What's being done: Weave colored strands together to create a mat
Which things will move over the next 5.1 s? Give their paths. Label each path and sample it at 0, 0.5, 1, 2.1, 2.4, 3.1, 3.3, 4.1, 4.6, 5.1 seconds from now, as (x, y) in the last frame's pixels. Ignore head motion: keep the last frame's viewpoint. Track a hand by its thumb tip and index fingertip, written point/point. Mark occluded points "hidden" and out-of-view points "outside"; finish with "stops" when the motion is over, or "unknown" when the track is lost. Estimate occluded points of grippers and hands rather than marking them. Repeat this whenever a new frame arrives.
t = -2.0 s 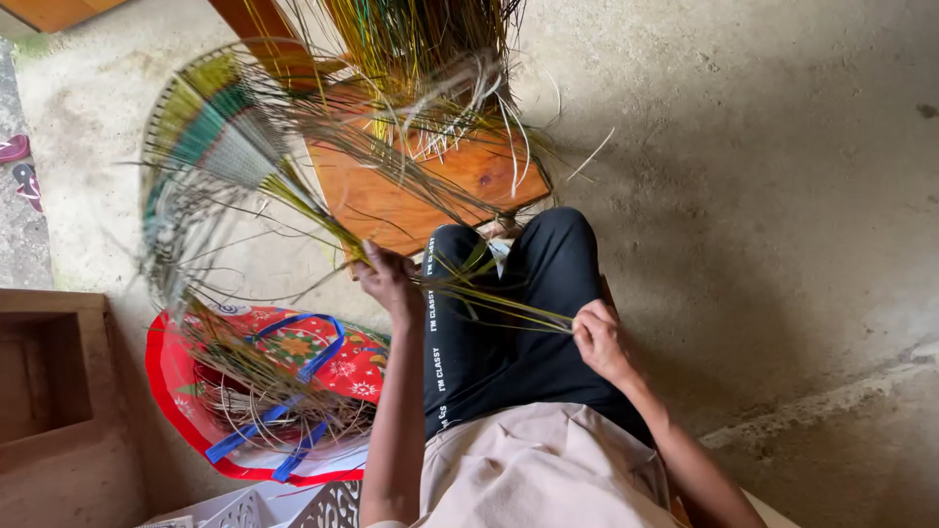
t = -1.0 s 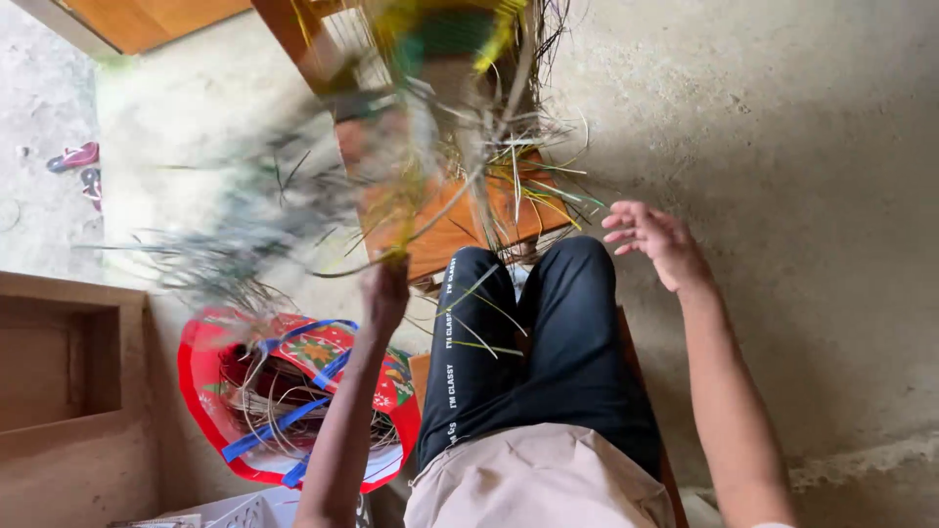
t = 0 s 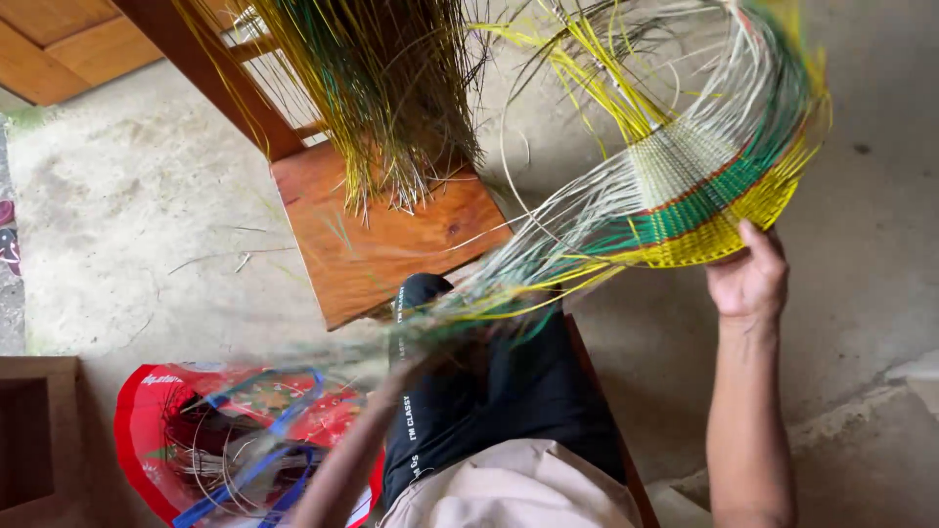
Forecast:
fan-shaped woven mat with yellow, green and white strands: (701, 191) (661, 201) (613, 264) (558, 348) (551, 350) (543, 341) (535, 341) (533, 341) (523, 342) (516, 354)
left hand: (433, 338)/(434, 318) (577, 460)/(615, 434) (434, 254)/(480, 190) (156, 511)/(160, 506) (341, 371)/(337, 349) (490, 355)/(482, 358) (479, 359)/(474, 359) (466, 377)/(466, 381) (464, 381)/(462, 385) (461, 389)/(460, 389)
right hand: (742, 229)/(745, 193) (683, 247)/(697, 220) (632, 306)/(641, 283) (594, 353)/(586, 314) (576, 342)/(589, 298) (570, 328)/(567, 282) (564, 315)/(558, 278) (476, 372)/(474, 373) (461, 373)/(462, 376) (519, 327)/(522, 335)

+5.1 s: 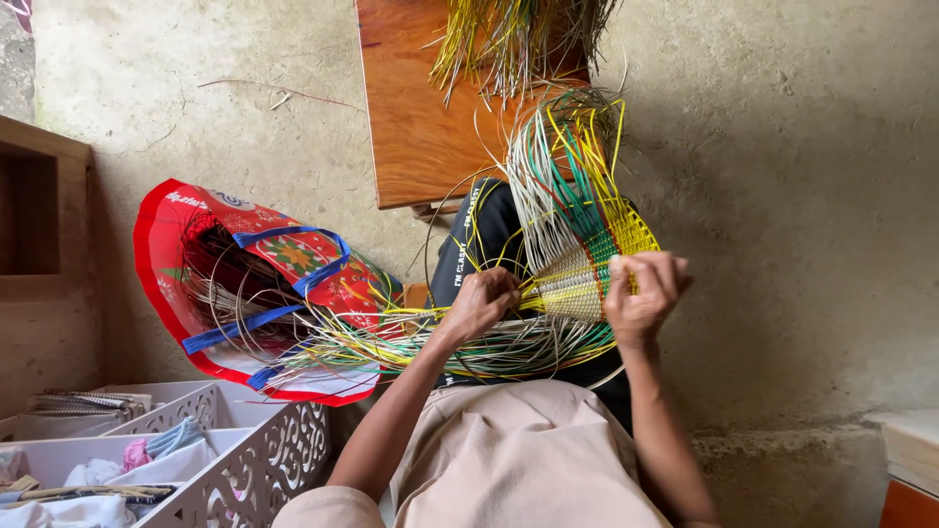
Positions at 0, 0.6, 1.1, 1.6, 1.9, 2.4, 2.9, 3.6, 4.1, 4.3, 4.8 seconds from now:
fan-shaped woven mat with yellow, green and white strands: (594, 282) (589, 277) (592, 276) (596, 274) (595, 271) stops
left hand: (517, 300)/(515, 300) (520, 294)/(517, 297) (518, 295)/(509, 299) (481, 325)/(479, 318) (388, 355)/(395, 354) (398, 294)/(404, 282) (639, 229)/(626, 231) (636, 223)/(634, 224) stops
right hand: (615, 255)/(614, 265) (647, 246)/(645, 256) (652, 242)/(651, 250) (656, 240)/(657, 242) (656, 238)/(659, 240) (652, 223)/(654, 229) (692, 203)/(688, 210) (799, 171)/(786, 183) (764, 172)/(761, 170) (726, 182)/(717, 180) (660, 190)/(651, 190)

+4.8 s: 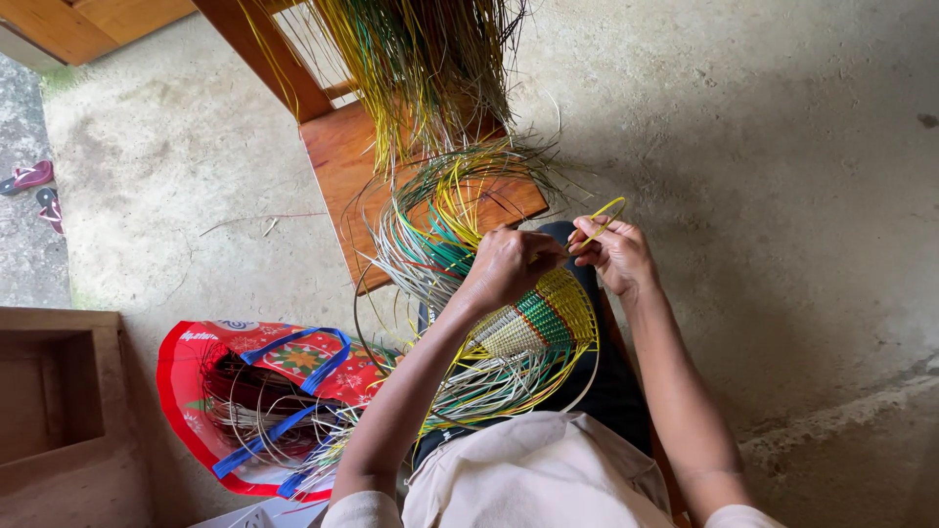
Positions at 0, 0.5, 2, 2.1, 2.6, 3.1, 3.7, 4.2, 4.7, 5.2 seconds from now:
left hand: (554, 262)/(555, 262) (558, 261)/(554, 262) (546, 255)/(547, 254) (542, 254)/(545, 252) (550, 257)/(535, 249) (550, 260)/(547, 260) (546, 261)/(544, 259) (542, 266)/(538, 264) stops
right hand: (587, 221)/(581, 223) (582, 223)/(574, 225) (567, 259)/(558, 250) (579, 259)/(568, 257) (485, 444)/(492, 453) (668, 402)/(684, 386) (641, 251)/(640, 240) (563, 256)/(544, 243) (653, 205)/(648, 201) (584, 215)/(580, 221)

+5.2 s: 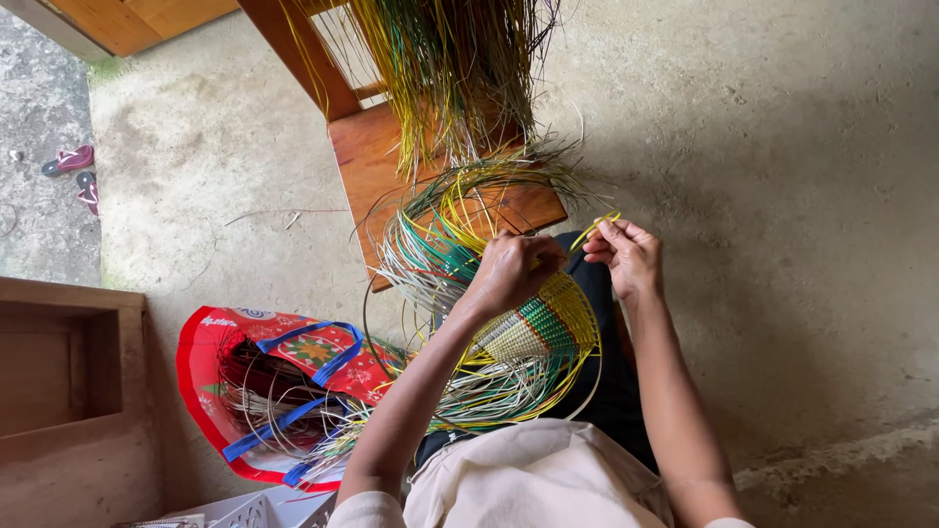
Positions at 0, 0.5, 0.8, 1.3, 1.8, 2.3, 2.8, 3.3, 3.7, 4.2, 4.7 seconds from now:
left hand: (555, 265)/(557, 262) (554, 266)/(555, 264) (554, 264)/(553, 263) (552, 266)/(551, 263) (551, 265)/(551, 262) (547, 264)/(547, 264) (545, 264)/(545, 264) (540, 263)/(540, 264) (540, 263)/(539, 264) (545, 253)/(544, 245) (541, 254)/(532, 250)
right hand: (606, 221)/(602, 227) (584, 228)/(580, 231) (582, 230)/(577, 233) (578, 231)/(573, 233) (574, 231)/(571, 233) (575, 234)/(570, 237) (575, 233)/(569, 234) (573, 228)/(568, 230) (569, 230)/(564, 231) (550, 249)/(546, 248) (560, 237)/(555, 236)

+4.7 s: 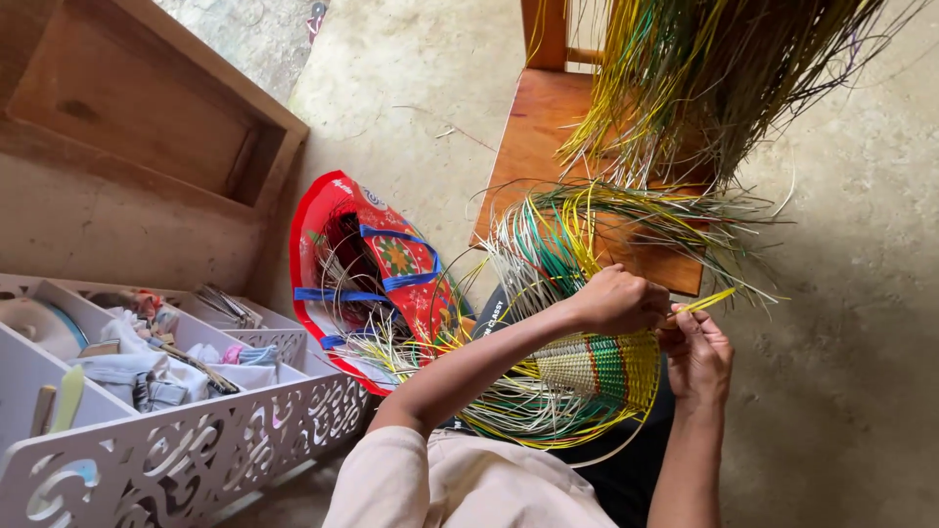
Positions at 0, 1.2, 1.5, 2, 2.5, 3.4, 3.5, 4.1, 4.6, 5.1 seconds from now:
fan-shaped woven mat with yellow, green and white strands: (593, 356) (604, 358) (608, 357) (616, 369) (615, 368) (615, 372) (614, 372) (611, 372) (600, 374) (600, 378)
left hand: (655, 320)/(649, 310) (676, 318)/(673, 314) (685, 325)/(673, 314) (689, 339)/(687, 332) (696, 341)/(688, 330) (692, 354)/(682, 336) (689, 348)/(680, 337) (688, 353)/(676, 335) (687, 354)/(661, 333) (667, 357)/(665, 340)
right hand: (684, 315)/(679, 310) (633, 357)/(661, 338) (669, 351)/(670, 340) (695, 341)/(703, 344) (724, 336)/(729, 334) (718, 344)/(716, 306) (726, 342)/(725, 313) (704, 346)/(702, 331) (721, 352)/(719, 325) (706, 322)/(694, 331)

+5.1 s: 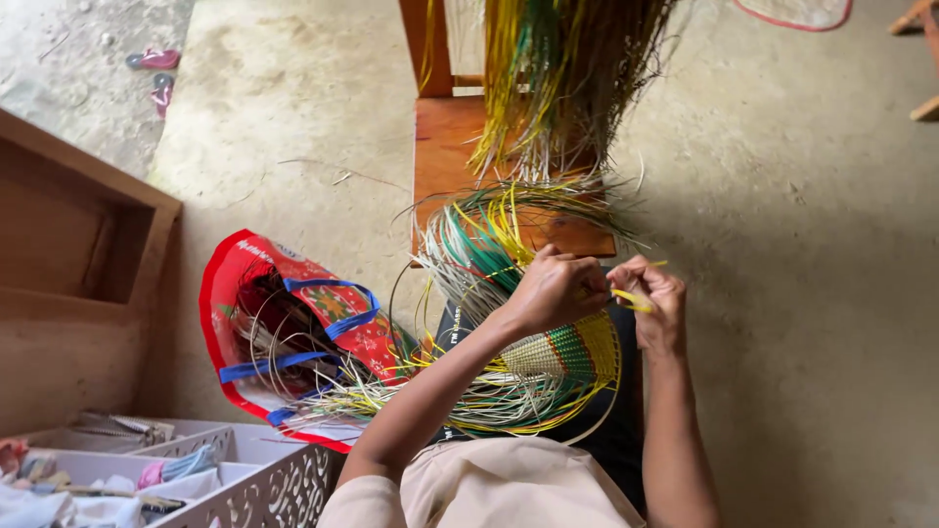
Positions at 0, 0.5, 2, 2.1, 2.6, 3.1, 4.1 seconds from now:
fan-shaped woven mat with yellow, green and white strands: (555, 343) (577, 359) (624, 358) (621, 359) (626, 360) (611, 358) (617, 369)
left hand: (601, 305)/(596, 291) (610, 323)/(620, 307) (565, 341)/(564, 342) (562, 343)/(562, 345) (550, 342)/(545, 346) (552, 351)/(548, 350) (536, 355)/(530, 356)
right hand: (619, 268)/(612, 279) (655, 194)/(646, 205) (680, 374)/(687, 360) (679, 375)/(684, 361) (681, 376)/(687, 361) (620, 356)/(619, 341) (573, 353)/(561, 346)

